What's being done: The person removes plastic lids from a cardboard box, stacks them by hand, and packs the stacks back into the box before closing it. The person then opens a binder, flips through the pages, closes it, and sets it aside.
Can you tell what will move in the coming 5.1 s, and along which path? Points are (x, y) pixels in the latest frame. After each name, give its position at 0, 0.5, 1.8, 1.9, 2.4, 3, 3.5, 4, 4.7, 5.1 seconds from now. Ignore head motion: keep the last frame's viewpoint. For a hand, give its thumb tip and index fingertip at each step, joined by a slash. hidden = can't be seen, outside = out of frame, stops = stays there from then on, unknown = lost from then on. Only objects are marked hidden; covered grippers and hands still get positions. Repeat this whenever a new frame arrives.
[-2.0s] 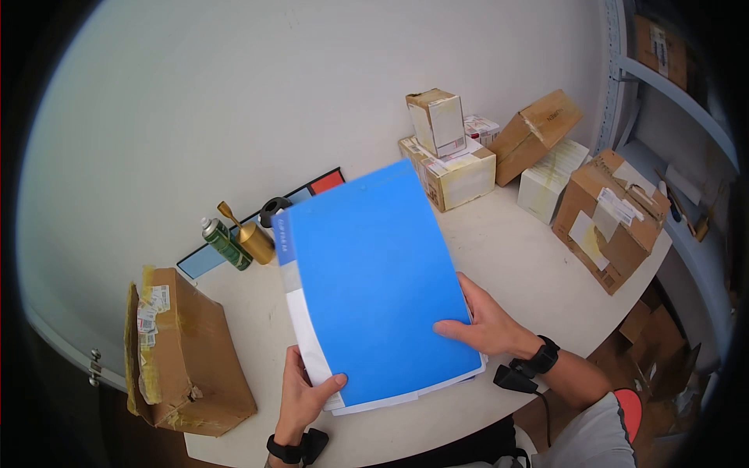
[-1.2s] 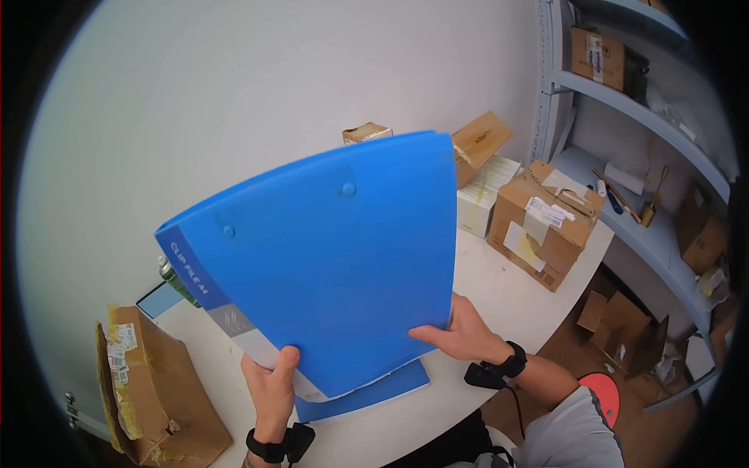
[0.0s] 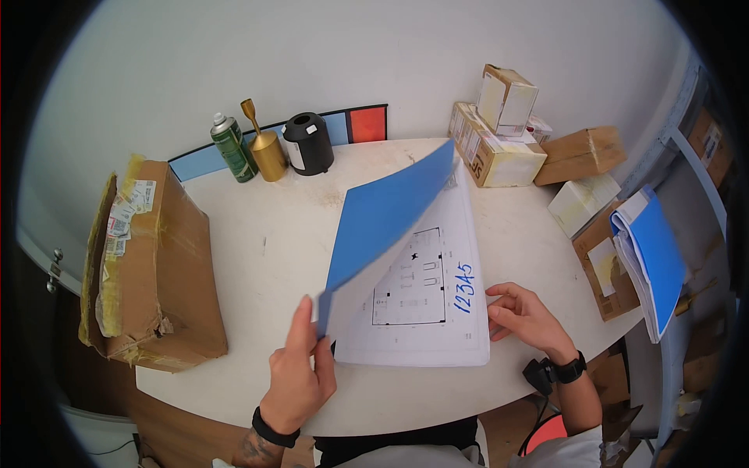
darker blue binder with pages: (404, 269) (361, 254) (384, 272) (388, 272) (416, 259) (422, 255) (407, 258) (415, 256) (409, 259) (418, 263)
left hand: (325, 344)/(311, 303) (230, 338)/(184, 322) (376, 375)/(370, 307) (381, 376)/(374, 307) (362, 332)/(360, 314) (358, 337)/(371, 303) (386, 352)/(390, 300) (348, 342)/(333, 291) (402, 361)/(410, 309) (309, 326)/(296, 290)
right hand: (494, 306)/(492, 294) (453, 293)/(437, 286) (463, 292)/(451, 281) (465, 296)/(450, 278) (458, 295)/(449, 270) (457, 305)/(452, 268) (452, 311)/(450, 271) (458, 317)/(448, 276) (452, 315)/(451, 272) (465, 319)/(453, 274)

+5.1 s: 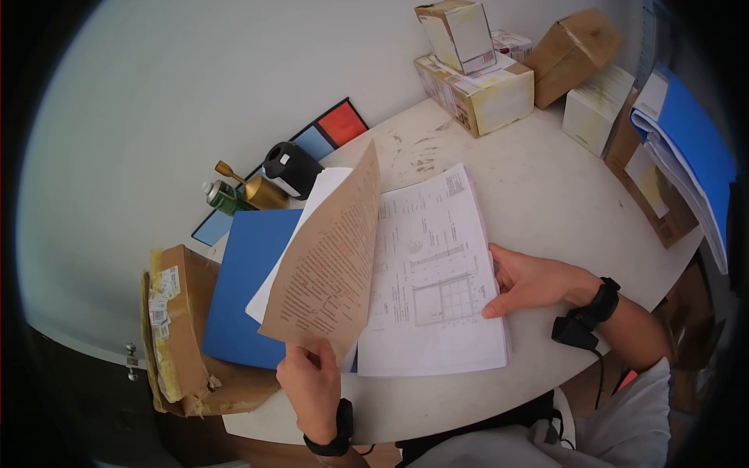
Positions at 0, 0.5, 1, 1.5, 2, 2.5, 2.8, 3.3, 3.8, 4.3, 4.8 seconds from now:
left hand: (328, 350)/(306, 321) (402, 371)/(385, 318) (303, 362)/(260, 335) (310, 348)/(283, 321) (339, 349)/(318, 314) (365, 347)/(343, 311) (342, 357)/(305, 319) (319, 357)/(272, 328) (308, 350)/(277, 324) (334, 350)/(301, 312) (345, 352)/(313, 309)
right hand: (478, 309)/(462, 254) (464, 297)/(470, 255) (472, 310)/(461, 258) (477, 310)/(466, 261) (474, 310)/(465, 250) (471, 310)/(468, 251) (467, 314)/(462, 255) (471, 316)/(462, 257) stops

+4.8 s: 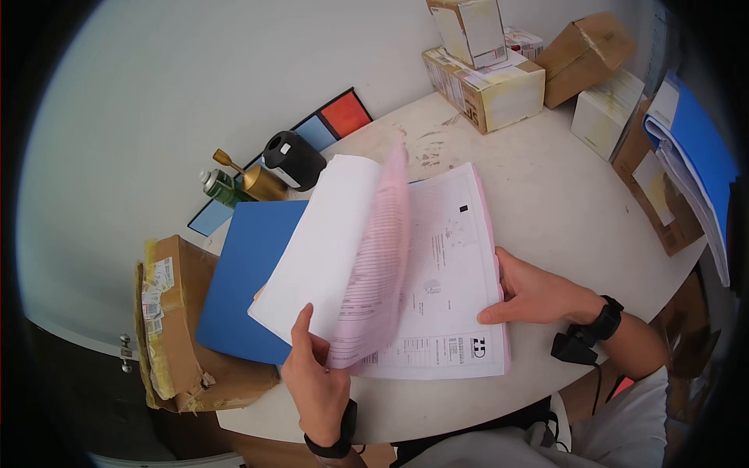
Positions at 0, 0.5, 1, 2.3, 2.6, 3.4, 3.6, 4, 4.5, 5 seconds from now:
left hand: (344, 352)/(311, 307) (391, 368)/(375, 312) (319, 357)/(268, 336) (301, 359)/(263, 332) (420, 384)/(405, 333) (365, 367)/(322, 325) (427, 372)/(416, 323) (305, 358)/(257, 334) (443, 393)/(440, 330) (449, 338)/(434, 301)
right hand: (480, 316)/(472, 254) (471, 310)/(473, 257) (472, 312)/(472, 256) (480, 315)/(499, 220) (476, 309)/(482, 245) (477, 312)/(468, 245) (471, 304)/(470, 243) (489, 319)/(475, 240) (477, 297)/(471, 246) (449, 367)/(423, 287)

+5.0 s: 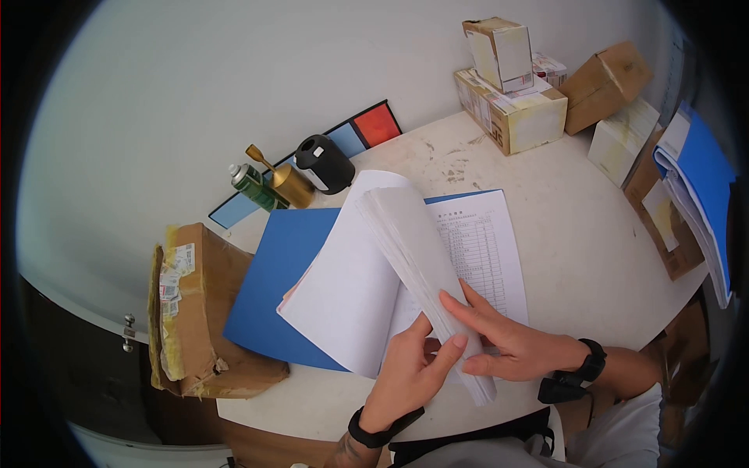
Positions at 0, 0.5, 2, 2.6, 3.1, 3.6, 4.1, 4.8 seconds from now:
darker blue binder with pages: (386, 282) (388, 285) (405, 282) stops
left hand: (467, 338)/(453, 305) (421, 318)/(433, 324) (392, 358)/(377, 315) (453, 388)/(455, 343) (432, 384)/(434, 350) (328, 362)/(318, 362) (386, 360)/(381, 353) (427, 392)/(417, 360)
right hand: (464, 365)/(446, 290) (505, 290)/(517, 220) (493, 306)/(486, 305) (491, 313)/(486, 309) (500, 286)/(498, 320) (503, 332)/(488, 325) (497, 323)/(487, 316) (493, 327)/(487, 323)

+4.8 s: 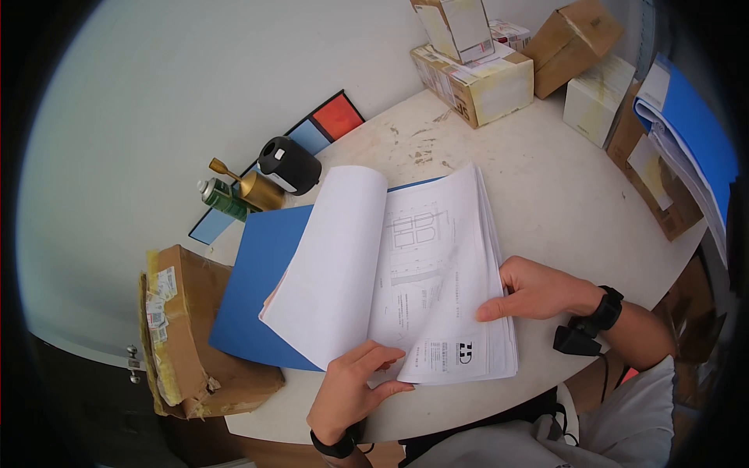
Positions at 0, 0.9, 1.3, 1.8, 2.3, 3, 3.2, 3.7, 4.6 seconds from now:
left hand: (417, 390)/(402, 357) (338, 360)/(331, 364) (422, 372)/(408, 355) (311, 369)/(292, 352) (355, 362)/(337, 328) (440, 390)/(431, 345) (436, 384)/(429, 339) (386, 366)/(382, 358) (306, 350)/(304, 364)
right hand: (476, 315)/(472, 311) (481, 314)/(471, 310) (490, 325)/(466, 316) (489, 312)/(472, 219) (475, 284)/(493, 207) (485, 271)/(451, 301) (485, 269)/(454, 302) (489, 328)/(463, 307) (487, 347)/(468, 332)

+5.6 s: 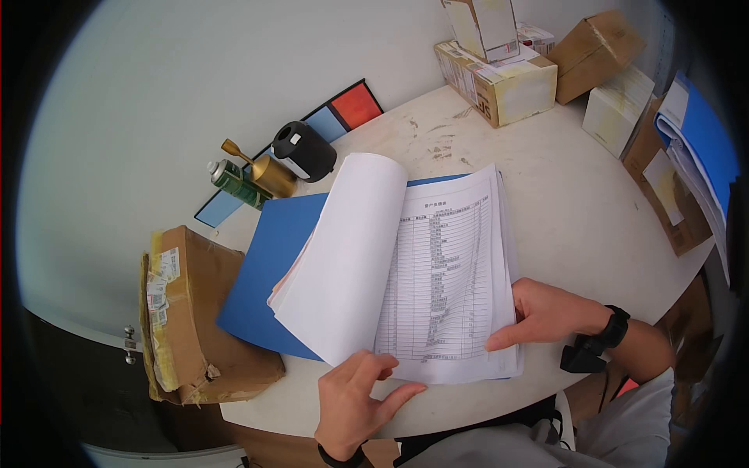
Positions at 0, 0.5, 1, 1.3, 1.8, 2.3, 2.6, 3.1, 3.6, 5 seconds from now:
left hand: (396, 370)/(377, 369) (313, 343)/(307, 373) (434, 387)/(425, 348) (429, 382)/(423, 345) (305, 345)/(302, 358) (428, 386)/(417, 361) (371, 352)/(363, 354) (432, 384)/(421, 355) (421, 376)/(413, 353) (417, 368)/(414, 355)
right hand: (490, 348)/(471, 332) (495, 350)/(473, 332) (486, 345)/(464, 314) (487, 332)/(466, 300) (499, 334)/(472, 309) (486, 329)/(472, 315) (492, 305)/(476, 306) (492, 317)/(479, 309) (494, 292)/(478, 308) (501, 344)/(478, 336)

